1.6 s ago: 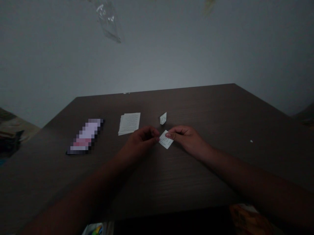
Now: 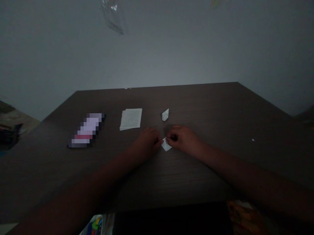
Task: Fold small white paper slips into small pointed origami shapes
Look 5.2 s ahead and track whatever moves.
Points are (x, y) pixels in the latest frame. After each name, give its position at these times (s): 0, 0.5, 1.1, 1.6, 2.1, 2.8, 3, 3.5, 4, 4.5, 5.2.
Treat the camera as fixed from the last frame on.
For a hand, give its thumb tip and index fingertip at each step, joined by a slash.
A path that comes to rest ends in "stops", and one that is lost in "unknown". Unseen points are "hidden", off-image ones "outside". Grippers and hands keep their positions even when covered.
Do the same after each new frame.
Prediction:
small white folded paper slip: (166, 144) (167, 144) (166, 144) (168, 144) (167, 143) (167, 144) (168, 145) (168, 147) (167, 145) (164, 139) (165, 142)
left hand: (162, 143)/(159, 146) (162, 142)/(163, 144) (162, 143)/(163, 147) (160, 144)/(163, 146) (161, 151)/(165, 145) (161, 150)/(166, 146) (164, 149)/(165, 144) (165, 153)/(165, 145) (165, 152)/(165, 144) (160, 139)/(162, 142) (158, 142)/(162, 143)
right hand: (167, 140)/(167, 142) (167, 137)/(168, 139) (165, 143)/(167, 139) (167, 152)/(167, 140) (166, 148)/(168, 140) (168, 148)/(168, 141) (168, 140)/(168, 141) (168, 138)/(169, 139) (170, 136)/(169, 138) (170, 139)/(164, 136) (171, 143)/(166, 144)

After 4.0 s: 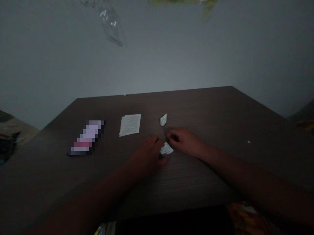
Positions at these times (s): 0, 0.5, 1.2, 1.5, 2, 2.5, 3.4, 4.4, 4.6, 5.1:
small white folded paper slip: (166, 149) (163, 143) (164, 147) (165, 148) (163, 142) (163, 142) (163, 142) (164, 139) (164, 138) (166, 140)
left hand: (165, 157)/(165, 149) (160, 144)/(161, 147) (158, 147)/(162, 148) (162, 153)/(165, 147) (158, 147)/(162, 146) (158, 146)/(157, 147) (158, 145)/(157, 147) (160, 142)/(160, 142) stops
right hand: (169, 141)/(168, 142) (169, 144)/(163, 141) (171, 148)/(165, 148) (167, 150)/(166, 152) (168, 146)/(167, 148) (168, 145)/(168, 148) (165, 143)/(170, 147) (164, 141)/(167, 140) (164, 139)/(167, 138) (164, 137)/(165, 140)

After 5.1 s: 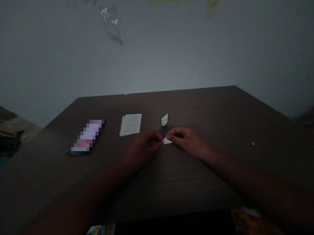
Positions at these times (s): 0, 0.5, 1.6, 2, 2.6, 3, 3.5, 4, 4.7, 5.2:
small white folded paper slip: (167, 140) (168, 139) (167, 139) (167, 140) (164, 147) (162, 145) (163, 147) (164, 143) (166, 152) (167, 153)
left hand: (161, 142)/(162, 143) (163, 141)/(163, 142) (159, 141)/(159, 141) (161, 143)/(160, 142) (162, 150)/(161, 152) (162, 147)/(160, 151) (162, 144)/(162, 147) (160, 141)/(160, 145) (160, 148)/(161, 151) (163, 152)/(163, 151)
right hand: (165, 137)/(166, 140) (167, 135)/(169, 138) (167, 136)/(169, 138) (167, 136)/(169, 139) (164, 144)/(165, 147) (162, 146)/(162, 148) (163, 146)/(163, 149) (165, 144)/(166, 146) (166, 144)/(166, 146) (168, 150)/(168, 150)

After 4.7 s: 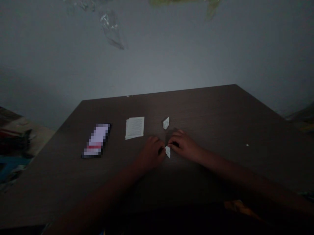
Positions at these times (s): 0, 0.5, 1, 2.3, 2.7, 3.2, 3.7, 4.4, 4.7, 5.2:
left hand: (163, 149)/(163, 151) (165, 152)/(165, 151) (167, 153)/(166, 150) (166, 150)/(165, 152) (166, 150)/(166, 152) (163, 151)/(166, 151) (162, 155)/(167, 151) (161, 157)/(167, 151) (161, 158)/(167, 153) (159, 159)/(167, 153)
right hand: (167, 145)/(168, 147) (169, 150)/(170, 150) (171, 145)/(172, 147) (170, 147)/(167, 149) (171, 144)/(167, 144) (167, 147)/(167, 142) (167, 147)/(168, 143) (166, 152)/(168, 143) (166, 155)/(168, 144) (167, 151)/(168, 142)

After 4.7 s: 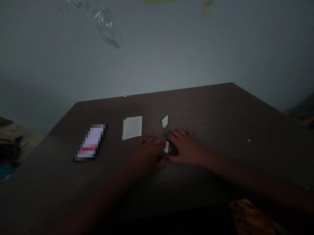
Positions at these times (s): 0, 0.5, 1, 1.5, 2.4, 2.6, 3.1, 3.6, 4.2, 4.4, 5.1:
left hand: (161, 159)/(167, 153) (159, 160)/(167, 153) (158, 160)/(167, 152) (157, 161)/(166, 153) (163, 152)/(166, 152) (163, 150)/(166, 149) (160, 151)/(164, 148) (161, 150)/(162, 145) (167, 146)/(165, 143) stops
right hand: (166, 155)/(167, 143) (166, 152)/(167, 141) (168, 151)/(167, 142) (168, 152)/(167, 142) (168, 149)/(167, 143) (167, 145)/(167, 142) (169, 137)/(170, 138) (170, 140)/(169, 141) (164, 145)/(166, 143) (165, 145)/(167, 143) (167, 145)/(167, 145)

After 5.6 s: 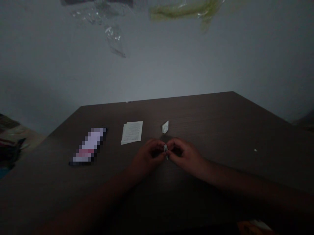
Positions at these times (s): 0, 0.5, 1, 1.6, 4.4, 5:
left hand: (167, 154)/(166, 149) (165, 154)/(166, 150) (164, 152)/(165, 148) (161, 154)/(164, 149) (165, 150)/(164, 156) (166, 154)/(165, 158)
right hand: (166, 153)/(167, 152) (167, 150)/(167, 151) (165, 147)/(165, 147) (163, 149)/(166, 144) (165, 151)/(166, 153) (165, 150)/(166, 154)

